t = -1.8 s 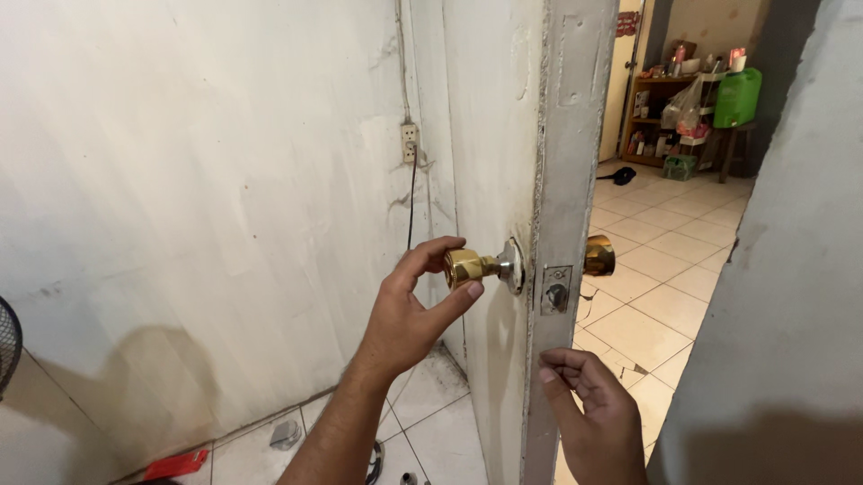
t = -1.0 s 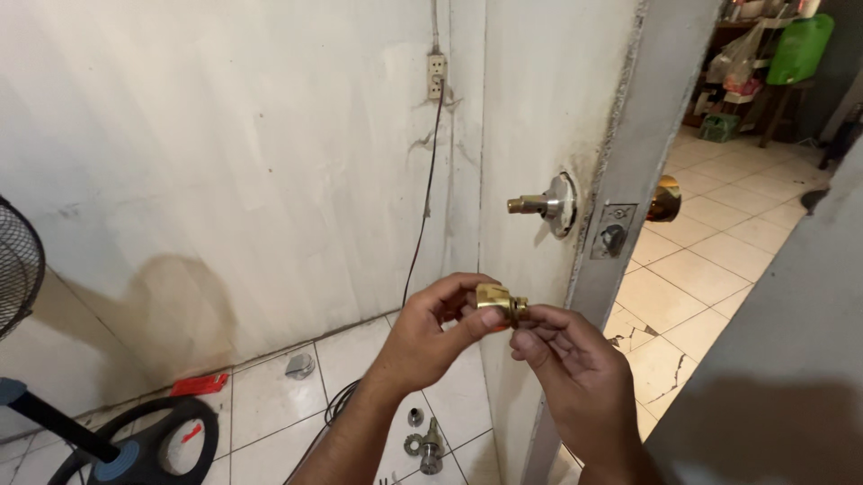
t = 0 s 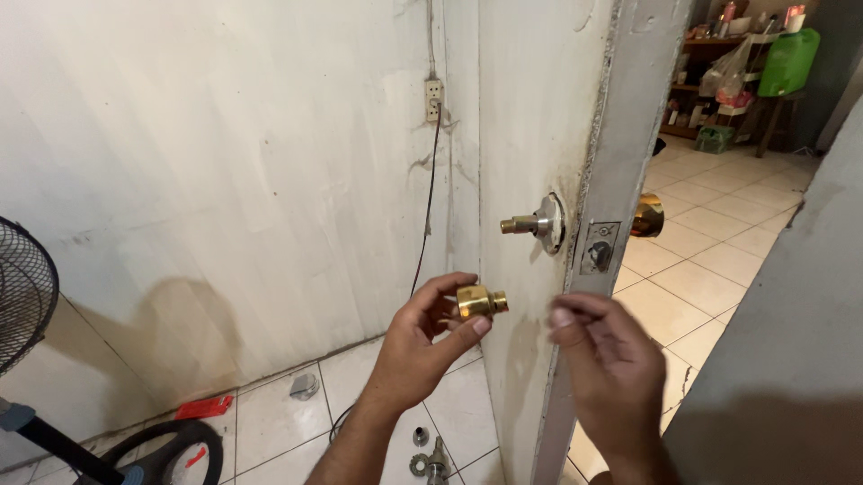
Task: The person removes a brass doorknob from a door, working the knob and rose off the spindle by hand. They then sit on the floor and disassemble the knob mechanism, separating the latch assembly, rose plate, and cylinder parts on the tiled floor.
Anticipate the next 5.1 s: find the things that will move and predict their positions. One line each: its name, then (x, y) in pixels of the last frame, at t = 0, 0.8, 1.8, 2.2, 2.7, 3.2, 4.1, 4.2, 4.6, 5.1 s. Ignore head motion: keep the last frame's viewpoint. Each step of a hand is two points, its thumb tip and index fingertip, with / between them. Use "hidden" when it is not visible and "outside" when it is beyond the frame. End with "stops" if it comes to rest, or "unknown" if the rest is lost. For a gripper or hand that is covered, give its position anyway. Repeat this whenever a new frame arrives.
brass doorknob: (476, 302) (520, 301) (627, 322) (598, 281) (600, 275) (605, 273) (607, 270) (605, 268) (605, 271) (613, 270)
silver rose plate: (549, 222) (549, 222) (549, 222) (546, 204) (546, 200) stops
left hand: (483, 322)/(474, 282) (507, 275)/(513, 269) (551, 247)/(550, 168) (530, 217)/(532, 156) (538, 196)/(531, 153) (549, 190)/(537, 149) (543, 200)/(542, 137) (542, 198)/(542, 135) (539, 204)/(542, 130) (544, 207)/(549, 132)
right hand: (560, 318)/(563, 302) (589, 310)/(619, 275) (647, 284)/(635, 279) (550, 269)/(599, 238) (555, 259)/(599, 240) (559, 258)/(604, 238) (559, 256)/(604, 238) (559, 255)/(603, 236) (560, 259)/(607, 238) (568, 257)/(609, 233)

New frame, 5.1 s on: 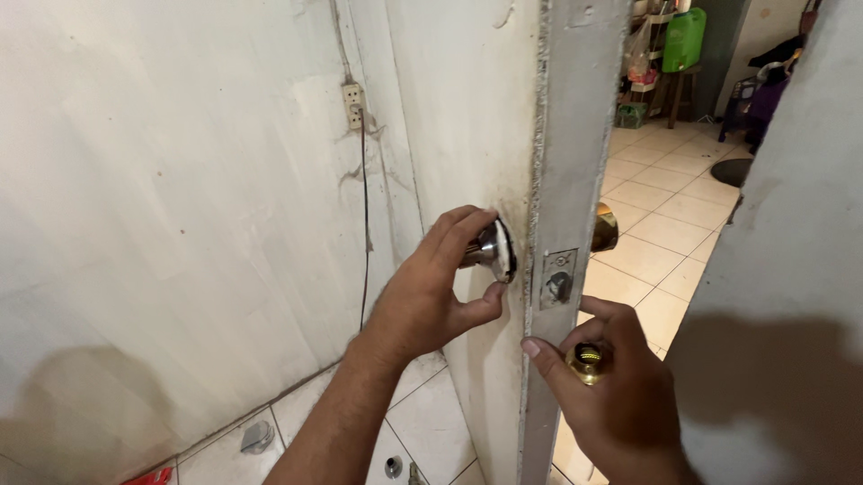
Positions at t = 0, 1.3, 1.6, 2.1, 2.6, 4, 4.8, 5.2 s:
brass doorknob: (587, 360) (601, 357) (610, 355) (607, 357) (611, 353) (427, 418) (379, 416) (389, 422)
silver rose plate: (499, 251) (505, 243) (514, 241) (514, 242) (516, 234) (366, 428) (336, 418) (350, 419)
left hand: (498, 294)/(492, 208) (513, 284)/(497, 210) (523, 279)/(507, 210) (526, 276)/(503, 205) (529, 249)/(508, 217) (334, 451)/(357, 407) (337, 444)/(334, 415) (345, 432)/(339, 418)
right hand: (534, 348)/(575, 310) (545, 346)/(587, 307) (551, 341)/(590, 307) (552, 345)/(595, 311) (558, 340)/(597, 308) (391, 422)/(394, 415) (351, 410)/(364, 407) (363, 427)/(382, 421)

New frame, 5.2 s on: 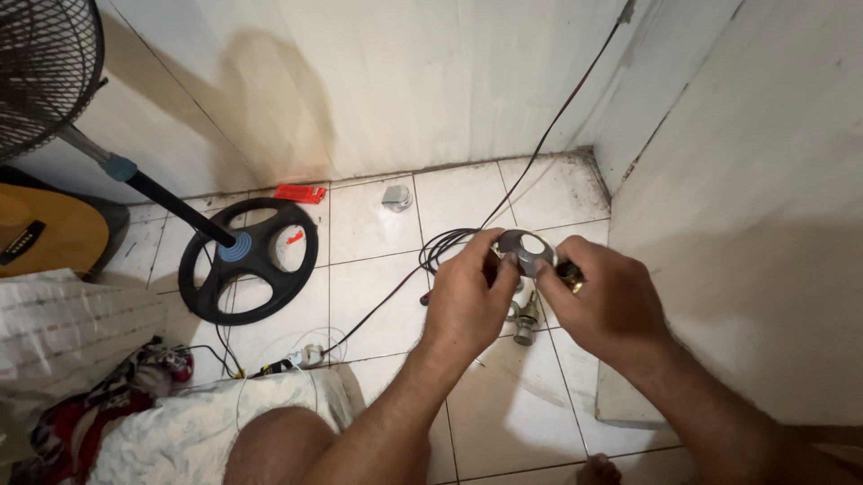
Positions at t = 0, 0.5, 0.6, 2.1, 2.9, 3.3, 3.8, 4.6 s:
brass doorknob: (570, 278) (581, 277) (581, 280) (595, 267) (597, 271) (597, 286) (597, 273) (599, 290)
silver rose plate: (525, 251) (537, 250) (536, 252) (554, 241) (556, 244) stops
left hand: (515, 263)/(509, 241) (528, 262)/(504, 262) (528, 258)/(505, 276) (524, 254)/(522, 273) (524, 254)/(519, 269) (523, 250)/(526, 267) (534, 258)/(531, 264) (519, 252)/(528, 265)
right hand: (537, 267)/(561, 272) (549, 266)/(567, 272) (550, 268)/(569, 273) (566, 255)/(569, 267) stops

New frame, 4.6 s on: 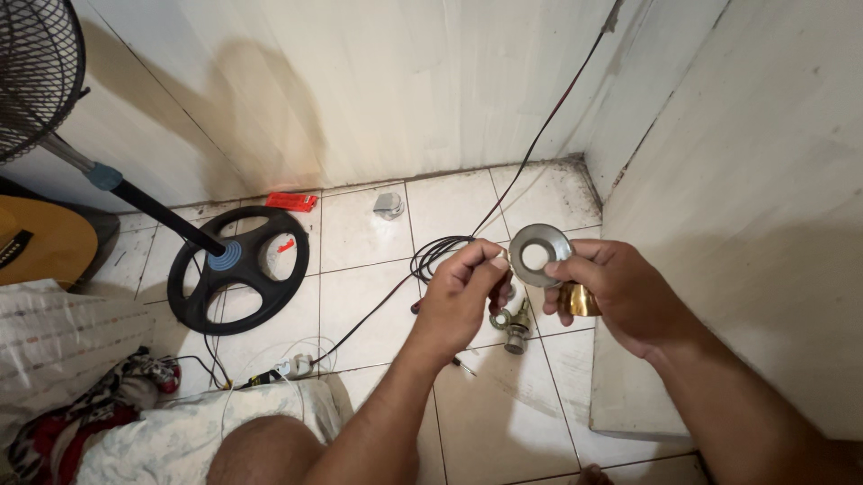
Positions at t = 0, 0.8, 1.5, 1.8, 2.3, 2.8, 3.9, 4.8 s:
brass doorknob: (578, 299) (580, 275) (562, 285) (580, 277) (569, 287) (570, 282) hidden (554, 296)
silver rose plate: (539, 255) (538, 256) (527, 263) (538, 258) (535, 256) (532, 260) (525, 273) (524, 270)
right hand: (550, 264)/(542, 281) (550, 266)/(575, 283) (541, 278)/(560, 282) (550, 270)/(560, 284) (540, 272)/(544, 288) (543, 274)/(565, 286) (532, 290)/(552, 292) (531, 289)/(550, 303)

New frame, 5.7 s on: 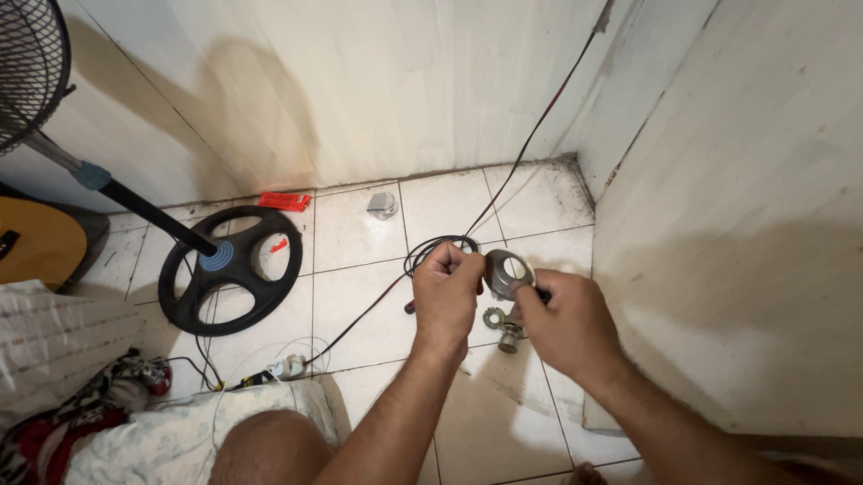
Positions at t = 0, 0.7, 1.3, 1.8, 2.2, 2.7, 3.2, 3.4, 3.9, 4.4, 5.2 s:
brass doorknob: (542, 295) (539, 313) (562, 289) (558, 279) (558, 288) (575, 287) (593, 286) (595, 292) (563, 285) (519, 234) hidden
silver rose plate: (508, 273) (521, 259) (527, 265) (524, 254) (539, 238) (570, 246) (576, 224) (577, 231) (550, 223) (507, 182) hidden
left hand: (481, 257)/(474, 273) (484, 256)/(482, 260) (506, 261)/(500, 263) (507, 254)/(497, 255) (510, 244)/(513, 244) (545, 252)/(551, 256) (539, 225)/(541, 231) (541, 237)/(541, 239) (517, 222)/(515, 228) (476, 181)/(468, 187) (451, 166)/(456, 174)
right hand: (518, 288)/(516, 301) (525, 273)/(517, 298) (538, 280)/(547, 291) (533, 267)/(537, 286) (546, 255)/(542, 280) (580, 252)/(576, 274) (583, 236)/(569, 259) (578, 242)/(571, 266) (550, 238)/(546, 259) (509, 198)/(503, 216) (466, 174)/(460, 184)

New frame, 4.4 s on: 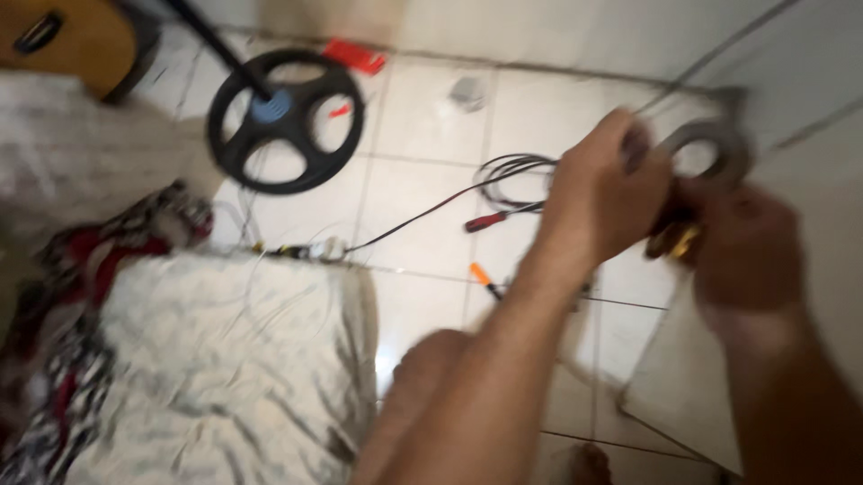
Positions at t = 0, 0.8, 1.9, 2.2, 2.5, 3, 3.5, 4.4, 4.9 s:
brass doorknob: (681, 241) hidden (796, 205) hidden hidden hidden hidden hidden hidden
silver rose plate: (701, 156) hidden (704, 97) hidden hidden hidden hidden hidden hidden
left hand: (663, 145)/(641, 149) (600, 94)/(596, 104) (664, 105)/(678, 126) unknown
right hand: (691, 183)/(666, 204) (608, 107)/(593, 120) (726, 124)/(687, 167) unknown

